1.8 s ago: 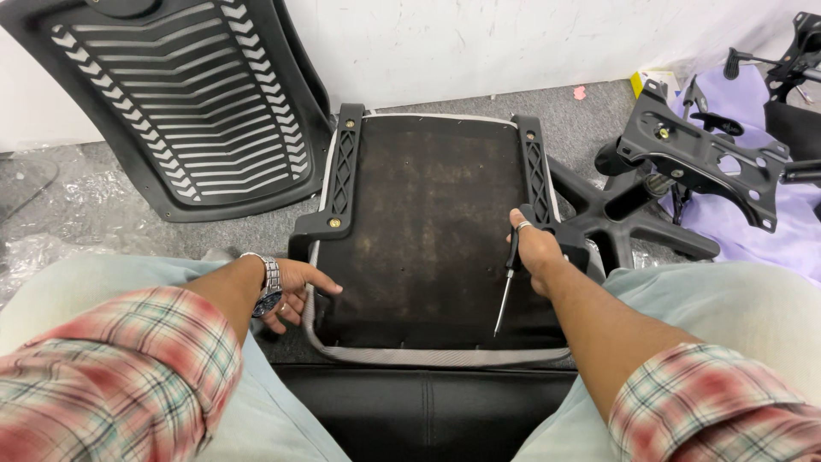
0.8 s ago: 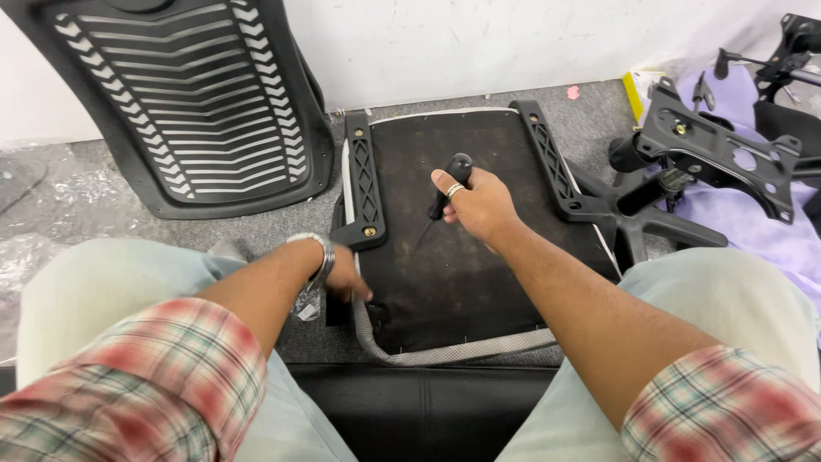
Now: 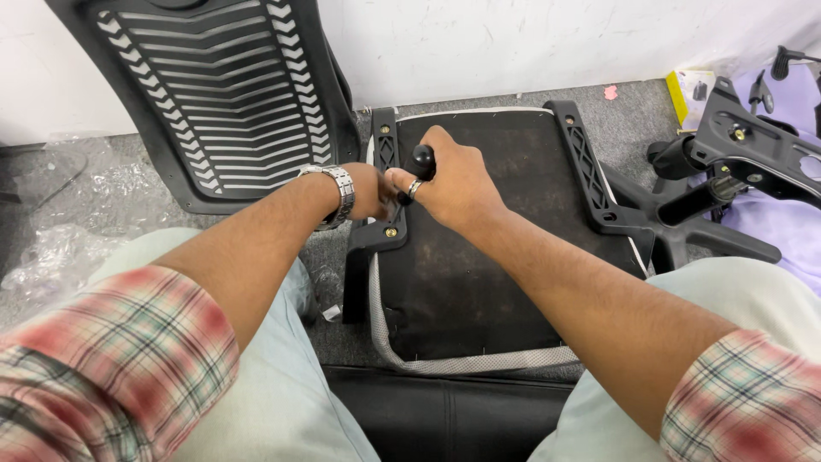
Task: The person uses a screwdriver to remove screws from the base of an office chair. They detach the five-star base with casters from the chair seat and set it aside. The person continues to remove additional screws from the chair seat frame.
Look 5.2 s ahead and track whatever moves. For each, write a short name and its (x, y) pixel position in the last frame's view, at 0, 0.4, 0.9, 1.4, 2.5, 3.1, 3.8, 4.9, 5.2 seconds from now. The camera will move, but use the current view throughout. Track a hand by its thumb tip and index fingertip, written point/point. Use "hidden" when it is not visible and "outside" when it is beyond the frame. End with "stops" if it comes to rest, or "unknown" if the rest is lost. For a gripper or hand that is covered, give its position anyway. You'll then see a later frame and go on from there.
black-handled screwdriver: (409, 187) (404, 184) (397, 186) (396, 184) (386, 189) (386, 181) stops
left hand: (385, 220)/(384, 206) (405, 213)/(398, 203) (391, 211)/(391, 204) (385, 215)/(392, 207) (395, 218)/(392, 200) (393, 211)/(379, 207) (394, 208)/(384, 204) (390, 210)/(379, 200) (389, 214)/(382, 197)
right hand: (392, 177)/(428, 164) (386, 180)/(420, 169) (382, 182)/(415, 165) (381, 192)/(410, 167) (388, 207)/(381, 177) (381, 193)/(396, 172) (375, 184)/(405, 167) (368, 184)/(408, 175) (374, 196)/(392, 170)

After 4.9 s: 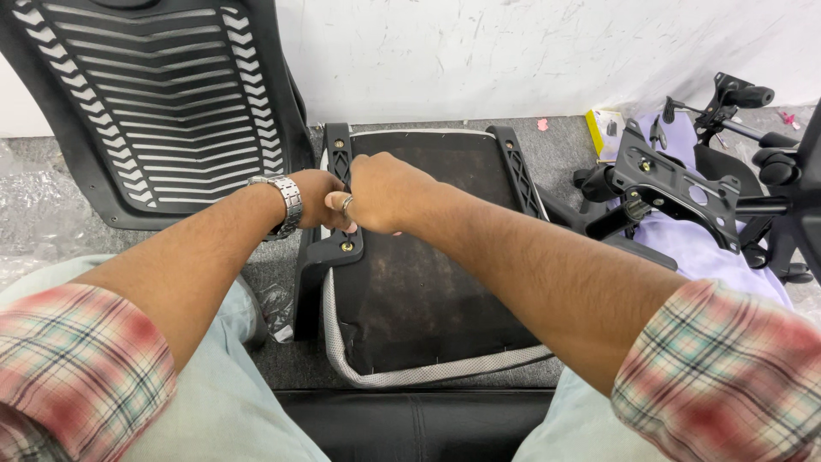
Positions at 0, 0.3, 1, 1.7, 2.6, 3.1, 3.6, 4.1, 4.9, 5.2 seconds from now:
black-handled screwdriver: (349, 201) (345, 201) (346, 198) (338, 197) (339, 202) (339, 201) (338, 208) (328, 205) stops
right hand: (332, 203)/(371, 197) (338, 215)/(356, 191) (341, 212)/(363, 187) (337, 212)/(353, 186) (344, 219)/(335, 191) (328, 211)/(359, 197) (351, 215)/(339, 198) (327, 217)/(331, 192) (312, 202)/(338, 187) (339, 209)/(324, 198)

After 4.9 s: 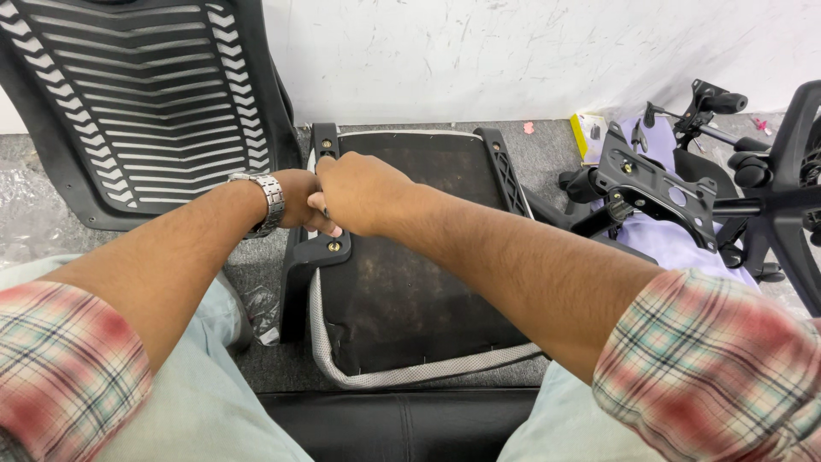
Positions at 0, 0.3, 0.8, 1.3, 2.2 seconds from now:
right hand: (310, 201)/(336, 186) (336, 208)/(321, 198) (313, 200)/(347, 190) (346, 205)/(324, 201) (342, 202)/(320, 195)

